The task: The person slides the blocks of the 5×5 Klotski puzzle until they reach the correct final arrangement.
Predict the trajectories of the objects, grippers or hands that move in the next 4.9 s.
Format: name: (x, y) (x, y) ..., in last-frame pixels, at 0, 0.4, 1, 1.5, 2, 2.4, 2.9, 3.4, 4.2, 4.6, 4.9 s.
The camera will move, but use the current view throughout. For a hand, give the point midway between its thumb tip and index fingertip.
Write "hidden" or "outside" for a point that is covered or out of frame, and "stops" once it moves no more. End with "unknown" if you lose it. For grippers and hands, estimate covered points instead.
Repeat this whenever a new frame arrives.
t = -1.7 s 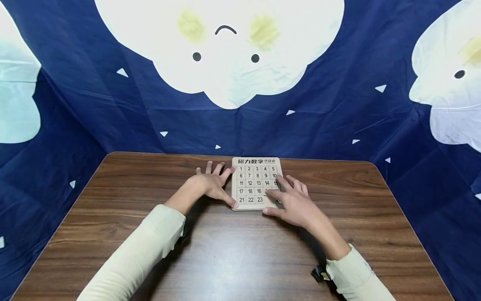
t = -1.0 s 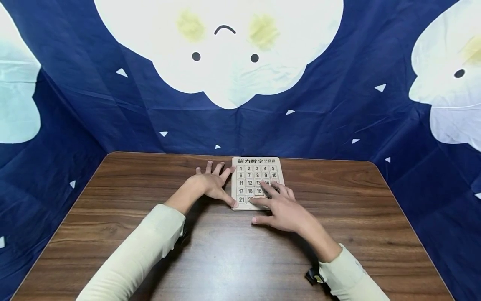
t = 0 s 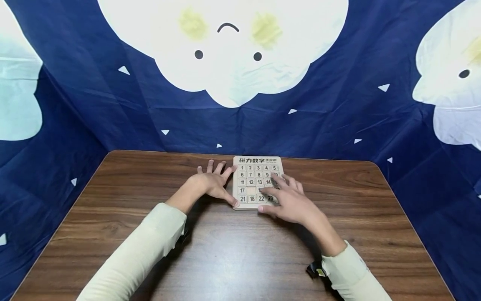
wooden tile number 16: (261, 191) (251, 190) (251, 190) (251, 190) (251, 190) (243, 191) (243, 190) (243, 192) (242, 196) stops
wooden tile number 17: (243, 191) (243, 191) (243, 191) (243, 191) (243, 191) (243, 191) (244, 199) (252, 200) (252, 199) (256, 191) (256, 191)
wooden tile number 21: (243, 199) (243, 199) (243, 199) (253, 199) (249, 195) stops
right hand: (251, 204) (251, 205) (250, 209) (246, 209) (239, 211) (236, 205) (238, 207) (235, 205) (242, 206) (251, 205) (247, 205)

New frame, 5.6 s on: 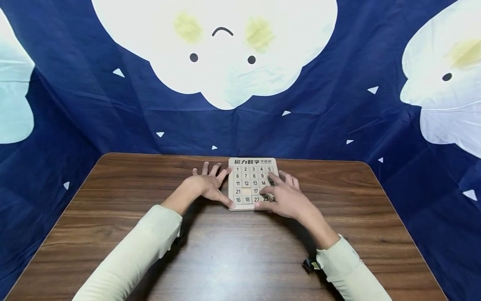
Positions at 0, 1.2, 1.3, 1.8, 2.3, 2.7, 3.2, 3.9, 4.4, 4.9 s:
wooden tile number 17: (256, 191) (256, 191) (256, 192) (256, 192) (256, 192) (256, 192) (247, 191) (247, 191) (243, 192) (238, 192)
wooden tile number 21: (238, 191) (238, 191) (238, 191) (247, 192) (247, 194) (248, 200) (248, 200) hidden hidden hidden
right hand: (247, 201) (238, 210) (235, 211) (235, 202) (235, 206) (245, 205) (249, 205) (233, 212) (233, 205) (233, 204)

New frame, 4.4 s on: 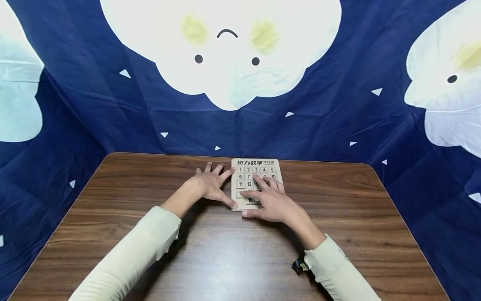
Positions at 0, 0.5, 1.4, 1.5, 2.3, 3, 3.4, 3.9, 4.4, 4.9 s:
wooden tile number 18: (250, 200) (250, 200) (250, 200) (250, 200) (257, 192) stops
wooden tile number 22: hidden hidden (258, 191) (259, 192) (259, 200) hidden hidden (258, 200) (250, 200) (250, 200)
right hand: (235, 206) (236, 205) (245, 208) (248, 203) (243, 201) (234, 204) (244, 211) (246, 212) (266, 208) (255, 213)

